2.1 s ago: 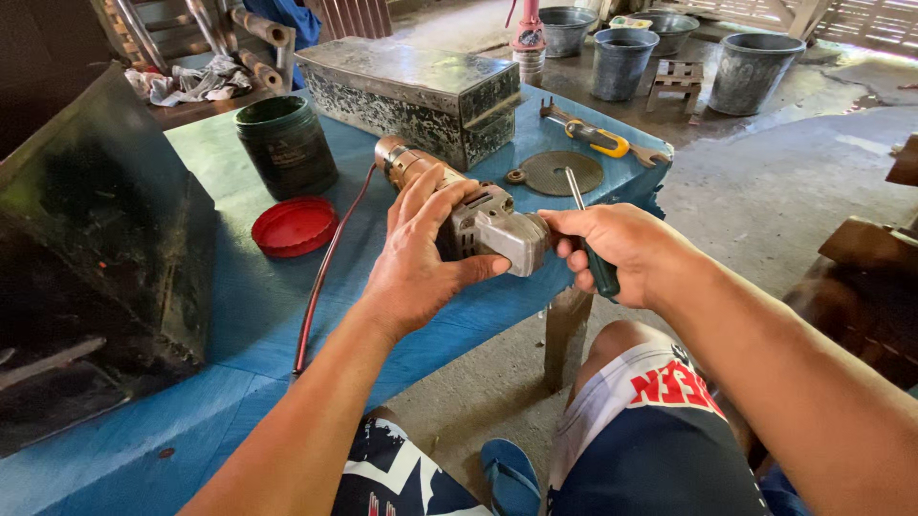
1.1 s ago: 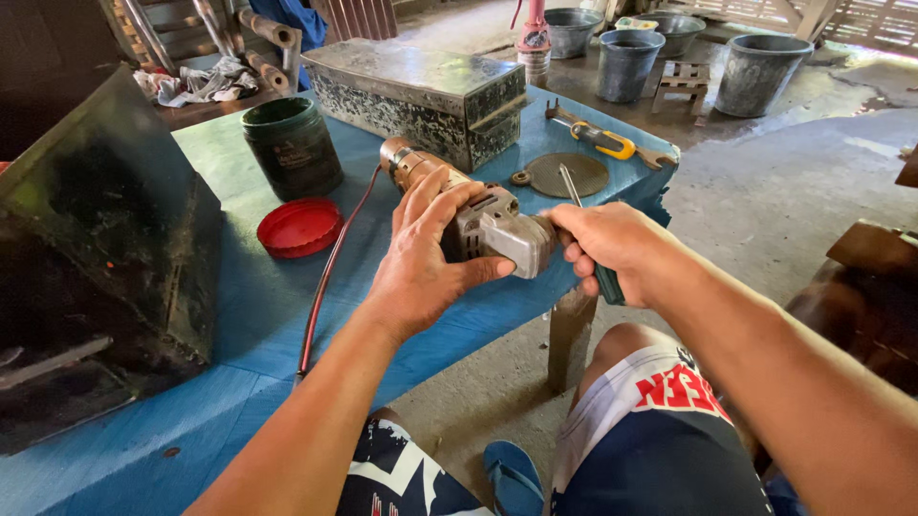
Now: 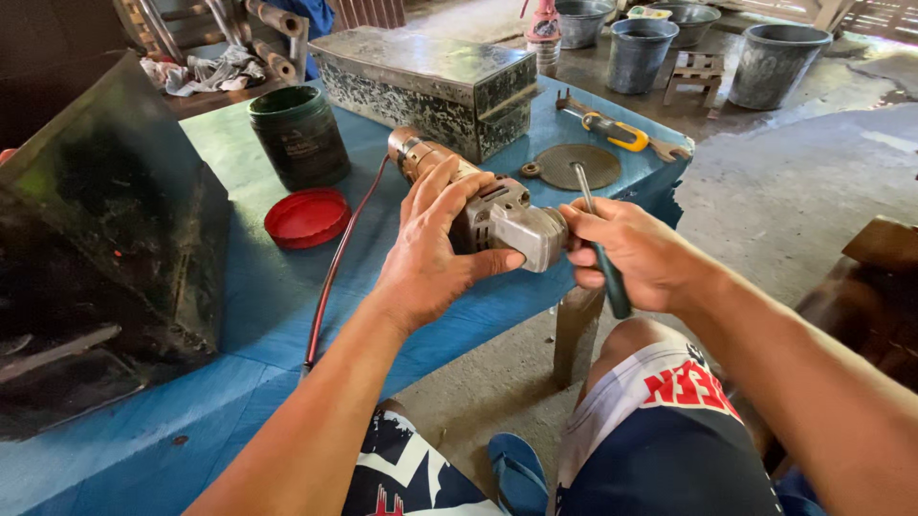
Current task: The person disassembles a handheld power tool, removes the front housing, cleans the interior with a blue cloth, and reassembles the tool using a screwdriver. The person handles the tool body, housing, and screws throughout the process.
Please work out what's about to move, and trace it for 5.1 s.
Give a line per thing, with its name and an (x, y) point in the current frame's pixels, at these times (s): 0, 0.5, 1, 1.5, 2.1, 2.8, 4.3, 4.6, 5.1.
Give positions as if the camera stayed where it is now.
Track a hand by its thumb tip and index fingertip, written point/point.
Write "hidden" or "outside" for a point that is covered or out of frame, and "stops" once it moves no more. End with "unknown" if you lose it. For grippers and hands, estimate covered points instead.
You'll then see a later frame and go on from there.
screwdriver with dark green handle: (601, 247) (602, 244) (606, 249) (619, 247) (616, 261) (617, 256) (696, 306) (584, 253) (531, 262)
right hand: (563, 207)/(564, 227) (554, 203)/(569, 230) (552, 204)/(576, 236) (555, 194)/(585, 243) (570, 200)/(580, 247) (565, 196)/(578, 238) (669, 253)/(649, 274) (580, 283)/(579, 260) (520, 276)/(528, 255)

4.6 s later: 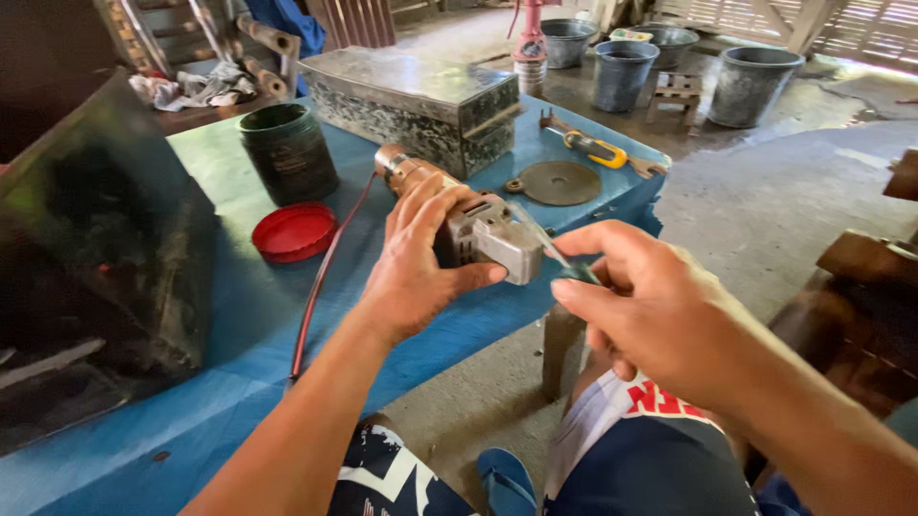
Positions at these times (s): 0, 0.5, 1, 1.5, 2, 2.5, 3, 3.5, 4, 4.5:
screwdriver with dark green handle: (565, 264) (514, 272) (505, 269) (509, 276) (524, 299) (579, 242) (553, 226) (542, 229) (558, 295) (571, 280)
left hand: (498, 282)/(463, 189) (497, 282)/(462, 192) (490, 281)/(463, 194) (491, 280)/(464, 196) (490, 279)/(463, 194) (451, 216)/(449, 197) (442, 196)/(433, 196) (478, 166)/(442, 191) (438, 171)/(432, 185) (415, 136)/(447, 161)
right hand: (562, 292)/(561, 270) (504, 285)/(511, 266) (479, 274)/(477, 243) (497, 266)/(490, 260) (511, 266)/(496, 267) (568, 249)/(567, 258) (494, 262)/(545, 222) (509, 264)/(532, 215) (563, 235)/(519, 294) (540, 250)/(519, 273)

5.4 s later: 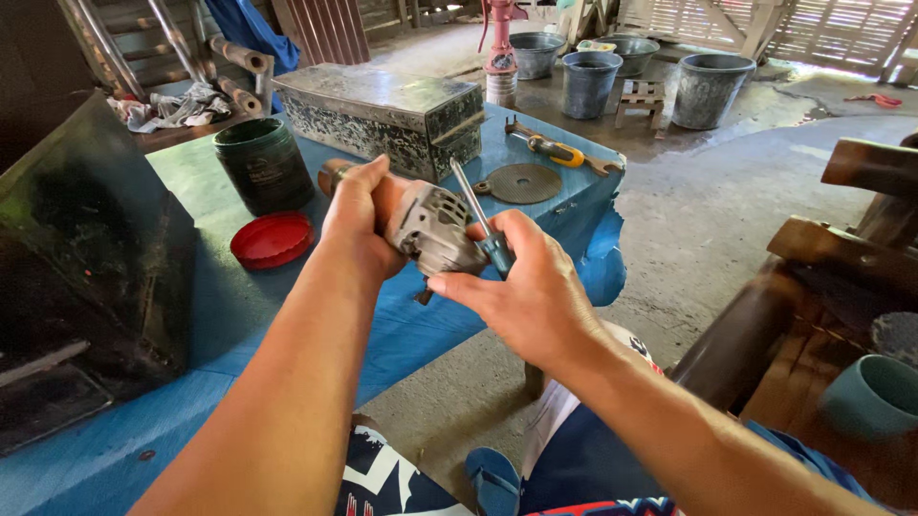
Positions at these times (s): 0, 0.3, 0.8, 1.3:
orange angle grinder with grey metal head: (407, 216) (384, 220) (383, 215) (366, 49)
screwdriver with dark green handle: (492, 241) (494, 238) (505, 233) (537, 198)
left hand: (382, 155)/(399, 173) (356, 161)/(385, 172) (335, 152)/(382, 164) (288, 6)/(344, 6)
right hand: (438, 281)/(478, 245) (472, 255)/(486, 238) (480, 250)/(499, 269) (518, 196)/(506, 214)

